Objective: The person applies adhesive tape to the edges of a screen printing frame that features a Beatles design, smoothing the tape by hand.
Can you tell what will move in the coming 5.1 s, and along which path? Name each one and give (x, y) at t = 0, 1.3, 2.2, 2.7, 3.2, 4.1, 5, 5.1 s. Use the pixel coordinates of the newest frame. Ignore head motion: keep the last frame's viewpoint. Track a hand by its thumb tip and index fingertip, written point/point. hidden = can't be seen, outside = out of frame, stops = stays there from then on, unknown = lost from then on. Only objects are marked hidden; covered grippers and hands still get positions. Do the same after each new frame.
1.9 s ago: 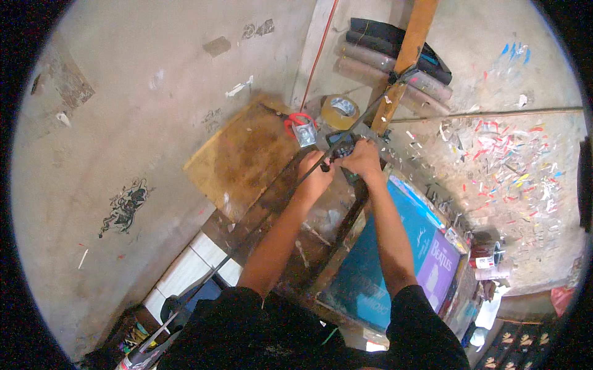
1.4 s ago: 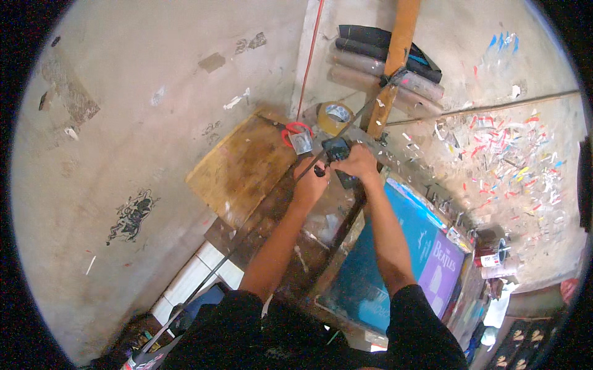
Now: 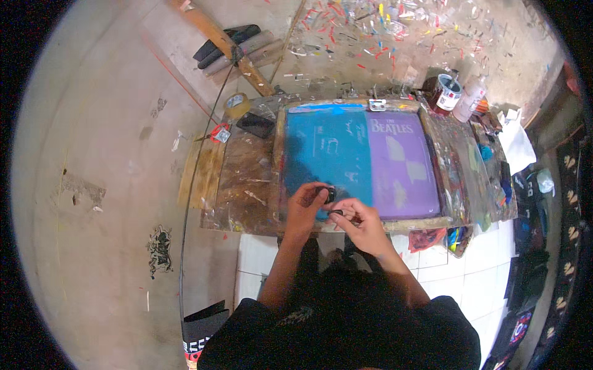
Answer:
small black wristwatch: (329, 196) (330, 219) (327, 218) (340, 219) (332, 214) (303, 162) (239, 137) (240, 138)
left hand: (325, 192)/(324, 185) (341, 228)/(332, 204) (339, 225)/(326, 202) (356, 227)/(328, 199) (344, 221)/(316, 196) (311, 166)/(292, 148) (250, 132)/(234, 141) (248, 132)/(234, 140)
right hand: (336, 216)/(335, 208) (346, 226)/(345, 214) (344, 222)/(341, 206) (353, 219)/(349, 211) (345, 211)/(343, 206) (311, 154)/(308, 142) (239, 116)/(241, 104) (236, 115)/(237, 105)

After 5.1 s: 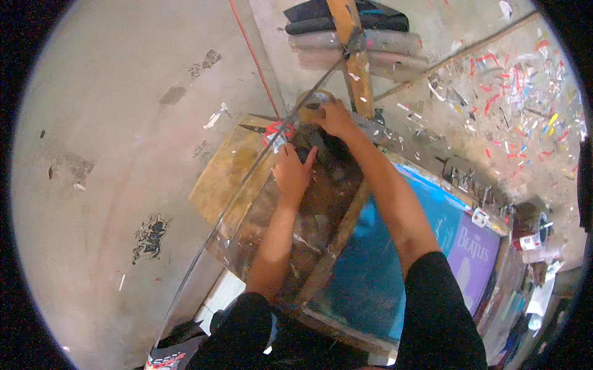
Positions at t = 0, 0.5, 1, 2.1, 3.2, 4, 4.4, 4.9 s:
roll of clear packing tape: (316, 105) (412, 247) (389, 362) (360, 362) (363, 363) outside outside outside
left hand: (317, 151)/(292, 151) (316, 147)/(297, 136) outside/(370, 355) outside outside outside outside outside
right hand: (310, 119)/(317, 104) (407, 274)/(421, 251) outside/(420, 345) outside/(362, 348) (356, 363)/(370, 351) (378, 367)/(377, 360) outside/(378, 363) outside/(399, 366)

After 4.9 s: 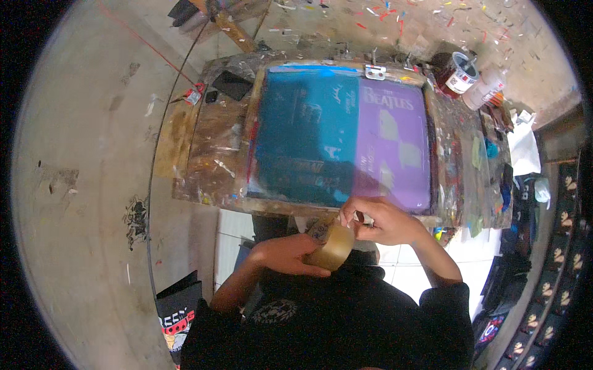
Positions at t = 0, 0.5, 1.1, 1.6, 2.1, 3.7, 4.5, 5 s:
roll of clear packing tape: (330, 245) (307, 235) (298, 215) (245, 184) (207, 213) (196, 279) (286, 90) (294, 108)
strip of clear tape: hidden hidden hidden hidden hidden (423, 310) (401, 206) (376, 165)
left hand: (326, 276)/(321, 264) (312, 266)/(316, 253) (305, 237)/(306, 223) (259, 181)/(247, 184) (253, 274)/(241, 257) (230, 351)/(228, 347) (312, 96)/(310, 88) (356, 160)/(361, 146)
right hand: (356, 231)/(351, 224) (335, 213)/(330, 210) (318, 188)/(311, 180) (389, 103)/(388, 105) (493, 218)/(500, 221) (489, 223)/(483, 221) (442, 189)/(432, 180) (387, 120)/(377, 111)

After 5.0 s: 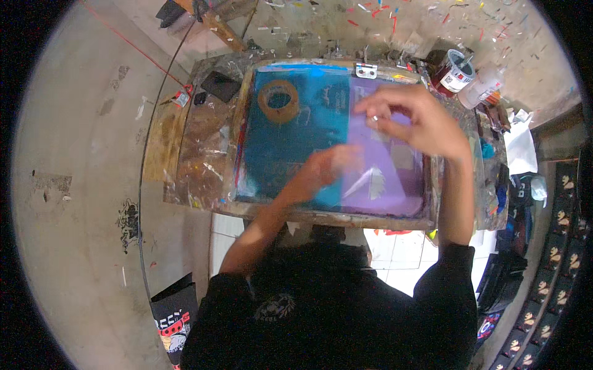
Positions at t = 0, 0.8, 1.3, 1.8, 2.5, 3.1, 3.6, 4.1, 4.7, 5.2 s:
roll of clear packing tape: (279, 101) (279, 101) (279, 101) (279, 101) (279, 101) (279, 101) (279, 101) (279, 101) (279, 104) (232, 195)
strip of clear tape: (363, 171) (338, 154) (339, 154) (339, 155) (338, 154) (337, 154) (338, 149) (339, 151) hidden hidden
left hand: (344, 163)/(350, 149) (338, 192)/(329, 186) (343, 194)/(332, 184) (342, 194)/(329, 185) (342, 195)/(328, 184) (333, 198)/(311, 174) (340, 205)/(336, 191) (356, 218)/(348, 210) (288, 127)/(281, 114) (250, 179)/(242, 180)
right hand: (375, 125)/(365, 115) (346, 113)/(341, 109) (348, 113)/(346, 109) (347, 113)/(345, 109) (348, 114)/(346, 110) (341, 113)/(348, 104) (345, 114)/(346, 107) (341, 128)/(336, 109) (307, 102)/(297, 91) (364, 119)/(364, 119)

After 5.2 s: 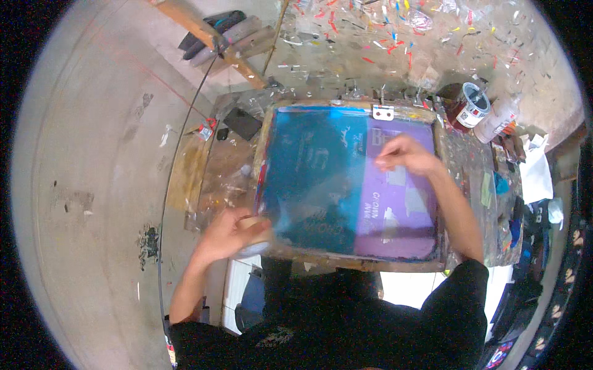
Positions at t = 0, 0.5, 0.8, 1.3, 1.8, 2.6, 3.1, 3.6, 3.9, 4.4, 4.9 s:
roll of clear packing tape: (250, 235) (187, 313) (188, 303) (276, 130) (301, 132) stops
strip of clear tape: hidden hidden (456, 293) (426, 253) (378, 227) (341, 190) (343, 199) stops
left hand: (267, 223)/(261, 221) outside/(209, 367) outside (304, 138)/(300, 131) (338, 142)/(322, 120) (340, 233)/(339, 231) (342, 241)/(330, 226) (344, 241)/(326, 224) (341, 239)/(325, 224) (337, 240)/(316, 218) (336, 240)/(318, 222)
right hand: (380, 164)/(380, 164) (517, 297)/(521, 296) (490, 269)/(490, 270) (450, 242)/(440, 234) (389, 207)/(385, 198) (352, 154)/(348, 151) (352, 161)/(350, 157) (351, 164)/(350, 158) (348, 164)/(349, 152) (346, 162)/(350, 150) (344, 160)/(351, 149)

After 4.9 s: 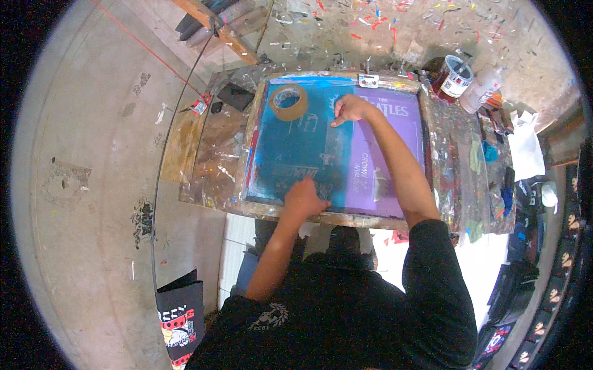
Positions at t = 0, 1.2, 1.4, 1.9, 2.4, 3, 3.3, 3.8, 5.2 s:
roll of clear packing tape: (289, 102) (289, 102) (289, 102) (290, 100) (275, 158) (189, 190) (173, 235) (190, 189) (289, 101)
strip of clear tape: hidden hidden hidden hidden hidden hidden hidden (416, 226) (387, 184)
left hand: (327, 204)/(309, 187) (349, 228)/(339, 213) (347, 224)/(341, 203) (302, 123)/(294, 100) (285, 157)/(276, 153) (205, 227)/(197, 219) (186, 317)/(165, 303) (193, 253)/(178, 236) (378, 165)/(386, 170)
right hand: (334, 128)/(340, 118) (343, 135)/(340, 112) (333, 144)/(330, 120) (319, 102)/(314, 89) (319, 115)/(319, 119) (481, 178)/(486, 180) (514, 316)/(519, 298) (455, 218)/(455, 215) (423, 180)/(420, 173)

